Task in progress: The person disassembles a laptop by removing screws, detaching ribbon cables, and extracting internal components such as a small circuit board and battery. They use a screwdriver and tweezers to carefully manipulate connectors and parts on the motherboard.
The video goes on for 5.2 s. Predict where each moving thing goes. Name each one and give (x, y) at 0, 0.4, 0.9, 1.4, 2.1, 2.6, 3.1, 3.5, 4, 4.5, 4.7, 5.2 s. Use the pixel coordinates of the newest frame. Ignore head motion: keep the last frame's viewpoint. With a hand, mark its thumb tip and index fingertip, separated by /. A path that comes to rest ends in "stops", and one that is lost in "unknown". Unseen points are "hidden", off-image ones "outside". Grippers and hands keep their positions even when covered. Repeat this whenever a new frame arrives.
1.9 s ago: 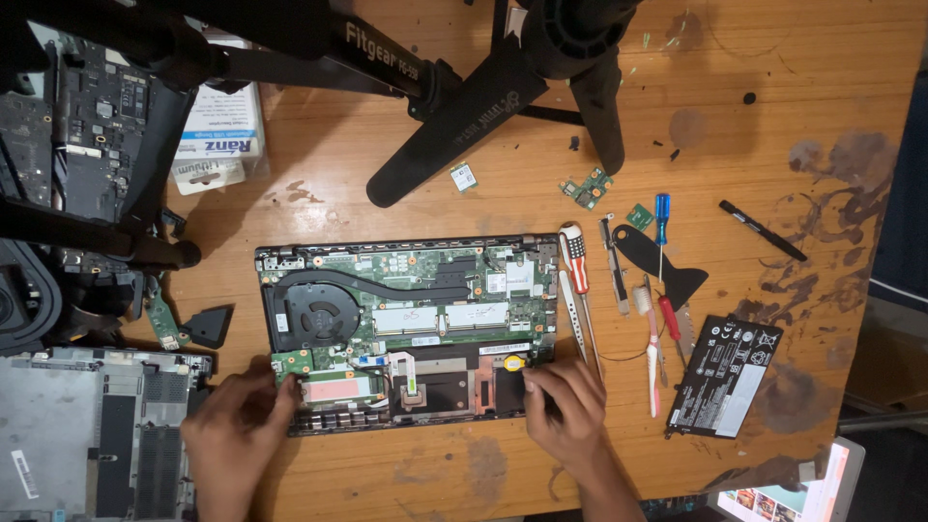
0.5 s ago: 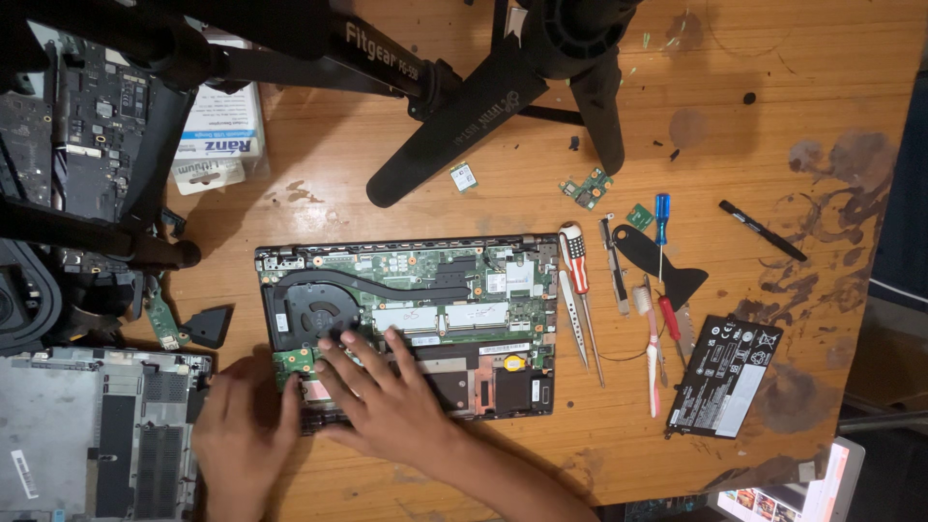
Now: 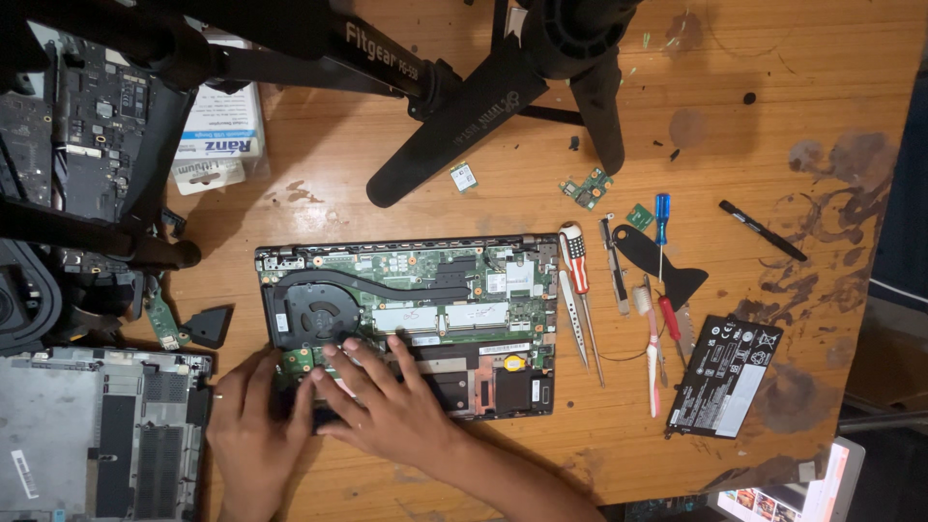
small green USB circuit board: (296, 361) (297, 361) (296, 360) (296, 359) (296, 360) (294, 369) (283, 387) (318, 383) (320, 376) (319, 374) (319, 374) (329, 367)
left hand: (307, 377)/(273, 353) (311, 372)/(279, 350) (313, 370)/(282, 358) (315, 371)/(284, 364) (314, 369)/(283, 365) (320, 379)/(277, 378) (275, 412)/(258, 372) (299, 397)/(308, 366) (299, 390)/(312, 359) (299, 386)/(313, 358) (300, 386)/(314, 357) (308, 384)/(314, 350)
right hand: (321, 434)/(319, 370) (326, 430)/(328, 363) (326, 427)/(328, 363) (326, 427)/(328, 361) (327, 427)/(328, 362) (326, 428)/(331, 363) (321, 430)/(331, 368) (347, 400)/(356, 379) (353, 398)/(355, 391) (357, 398)/(359, 392) (359, 396)/(354, 386) (354, 388)/(368, 373)

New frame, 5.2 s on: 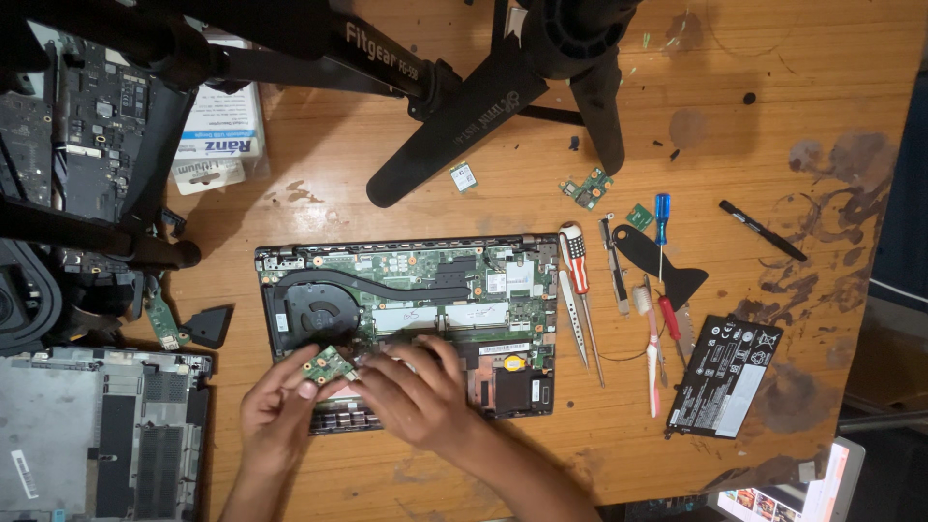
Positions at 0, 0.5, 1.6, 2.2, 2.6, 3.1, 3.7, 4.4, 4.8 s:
small green USB circuit board: (329, 367) (344, 367) (285, 391) (271, 415) (268, 414) (274, 407) (304, 411) (285, 420) (298, 416)
pink and white toothbrush: (652, 352) (652, 352) (652, 352) (651, 345) (659, 370) (682, 403) (394, 406) (412, 421) (398, 425)
left hand: (308, 384)/(314, 350) (328, 389)/(332, 350) (279, 413)/(278, 377) (238, 419)/(290, 393) (236, 414)/(289, 392) (250, 410)/(294, 390) (276, 408)/(325, 404) (255, 411)/(301, 415) (272, 420)/(315, 412)
right hand: (354, 388)/(368, 373) (371, 380)/(382, 367) (413, 402)/(439, 366) (646, 322)/(664, 309) (677, 337)/(692, 330) (678, 395)/(707, 405) (346, 441)/(343, 427) (344, 445)/(348, 438) (330, 466)/(338, 448)

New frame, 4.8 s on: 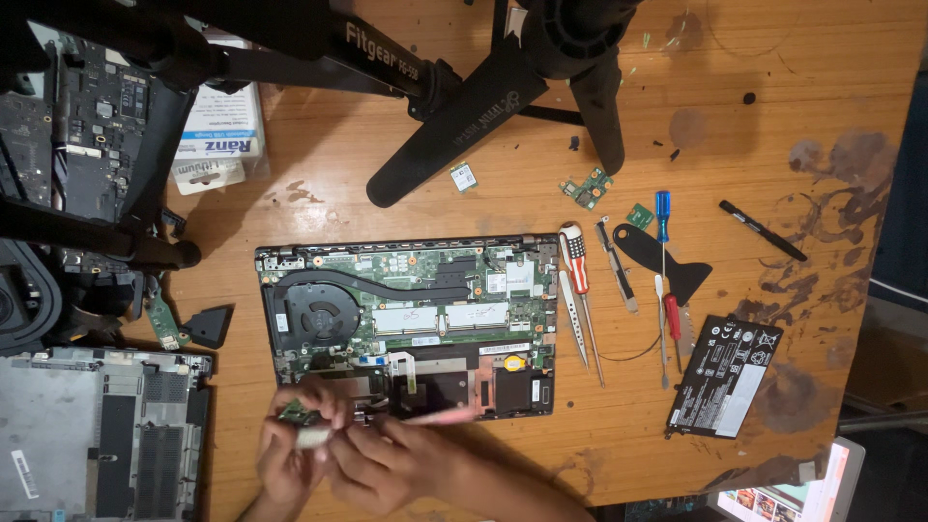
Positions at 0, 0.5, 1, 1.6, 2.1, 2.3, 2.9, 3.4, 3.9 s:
small green USB circuit board: (299, 416) (299, 422) (324, 427) (316, 429) (324, 434) (325, 434) (297, 386) (447, 337) (318, 322)
pink and white toothbrush: (399, 425) (405, 429) (408, 431) (432, 422) (420, 420) (427, 421) (575, 341) (579, 346) (577, 353)
left hand: (272, 420)/(316, 412) (275, 424)/(322, 420) (300, 423)/(346, 421) (275, 414)/(342, 429) (274, 428)/(342, 417) (276, 420)/(343, 418) (275, 394)/(307, 363) (433, 350)/(443, 298) (311, 336)/(314, 296)
right hand: (331, 466)/(338, 449) (347, 473)/(343, 449) (352, 474)/(347, 444) (372, 453)/(377, 448) (362, 461)/(356, 439) (375, 460)/(367, 438) (554, 319)/(551, 303) (565, 320)/(562, 303) (561, 331)/(558, 315)

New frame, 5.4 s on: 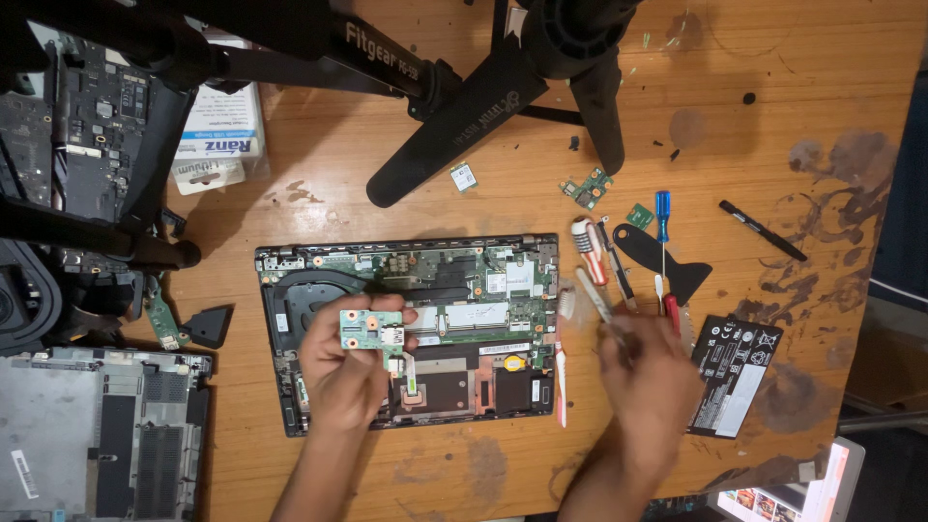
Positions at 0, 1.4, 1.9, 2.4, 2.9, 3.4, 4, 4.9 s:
silver metal tweezers: (602, 309) (431, 416) (423, 426) (416, 435) (419, 444) (417, 434) (420, 433) (411, 428)
right hand: (608, 331)/(620, 323) (385, 388)/(405, 386) (377, 389)/(387, 383) (384, 425)/(387, 399) (378, 434)/(385, 416) (372, 413)/(383, 397) (382, 405)/(392, 399) (370, 404)/(383, 392)

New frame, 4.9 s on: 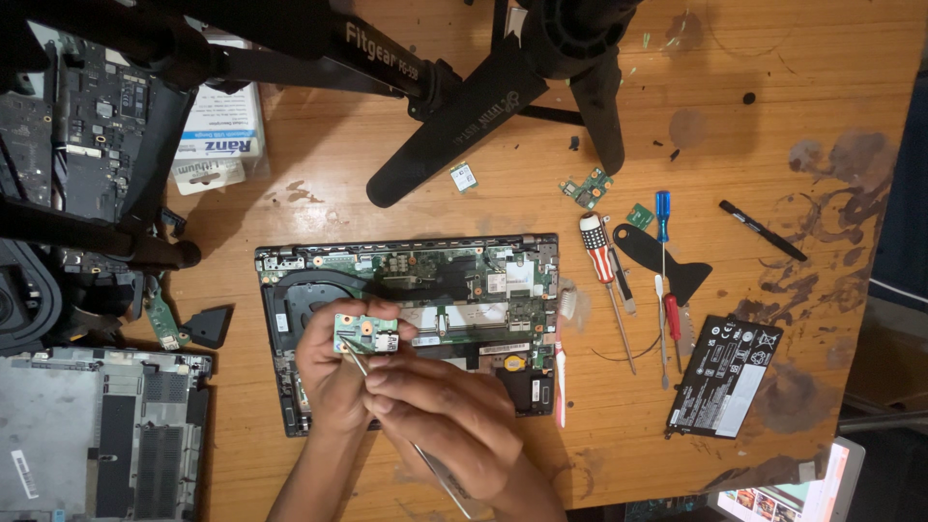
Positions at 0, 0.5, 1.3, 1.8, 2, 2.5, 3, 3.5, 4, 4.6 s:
small green USB circuit board: (365, 335) (362, 338) (368, 333) (362, 336) (364, 336) (356, 335) (367, 351) (367, 355) (344, 361) (80, 428)
silver metal tweezers: (409, 434) (413, 444) (414, 432) (404, 436) (406, 433) (439, 454) (432, 421) (432, 420) (438, 434) (617, 467)
left hand: (368, 337)/(364, 308) (364, 342)/(360, 310) (363, 342)/(365, 309) (364, 340)/(357, 311) (368, 338)/(359, 306) (345, 346)/(357, 308) (356, 360)/(372, 321) (360, 358)/(372, 329) (335, 364)/(342, 334) (106, 449)/(68, 405)
right hand: (369, 407)/(382, 394) (373, 405)/(394, 405) (376, 398)/(392, 395) (362, 410)/(383, 404) (359, 402)/(381, 398) (389, 423)/(420, 422) (378, 402)/(416, 395) (382, 402)/(413, 399) (391, 411)/(416, 412) (598, 436)/(635, 403)

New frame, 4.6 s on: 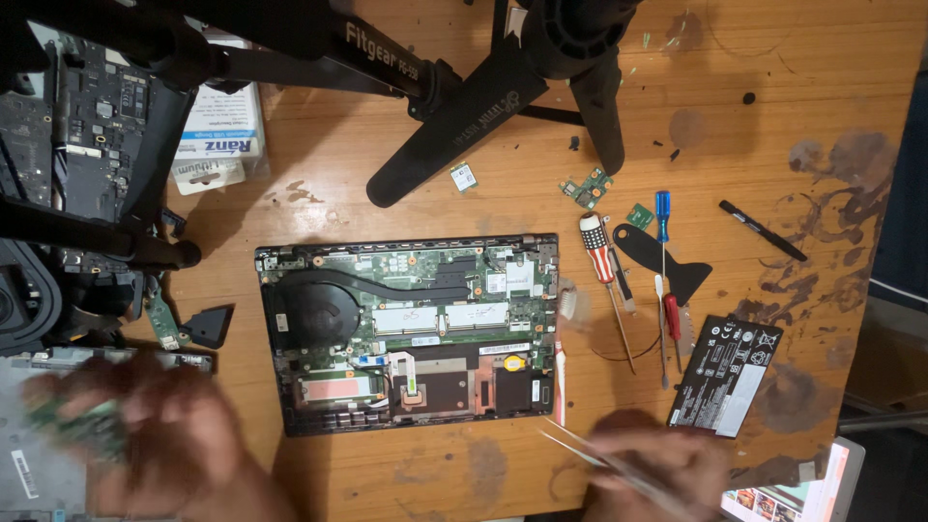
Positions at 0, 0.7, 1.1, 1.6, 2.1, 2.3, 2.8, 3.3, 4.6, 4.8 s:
small green USB circuit board: (81, 429) (284, 373) (284, 366) (292, 363) (294, 363) (294, 362) (295, 360) hidden hidden hidden
silver metal tweezers: (616, 467) (610, 386) (607, 386) (599, 379) (595, 380) (593, 382) (580, 387) (592, 380) (582, 386) (584, 386)
left hand: (107, 450)/(68, 406) (261, 410)/(278, 362) (283, 396)/(287, 353) (276, 394)/(291, 359) (279, 382)/(293, 358) (279, 389)/(291, 359) (288, 388)/(297, 361) (301, 386)/(296, 359) (305, 400)/(299, 368) (298, 404)/(304, 373)
right hand: (597, 435)/(634, 403) (598, 378)/(609, 358) (594, 377)/(605, 360) (591, 380)/(600, 359) (587, 382)/(593, 361) (584, 383)/(591, 361) (574, 391)/(581, 369) (585, 380)/(590, 359) (578, 390)/(585, 369) (579, 394)/(586, 370)

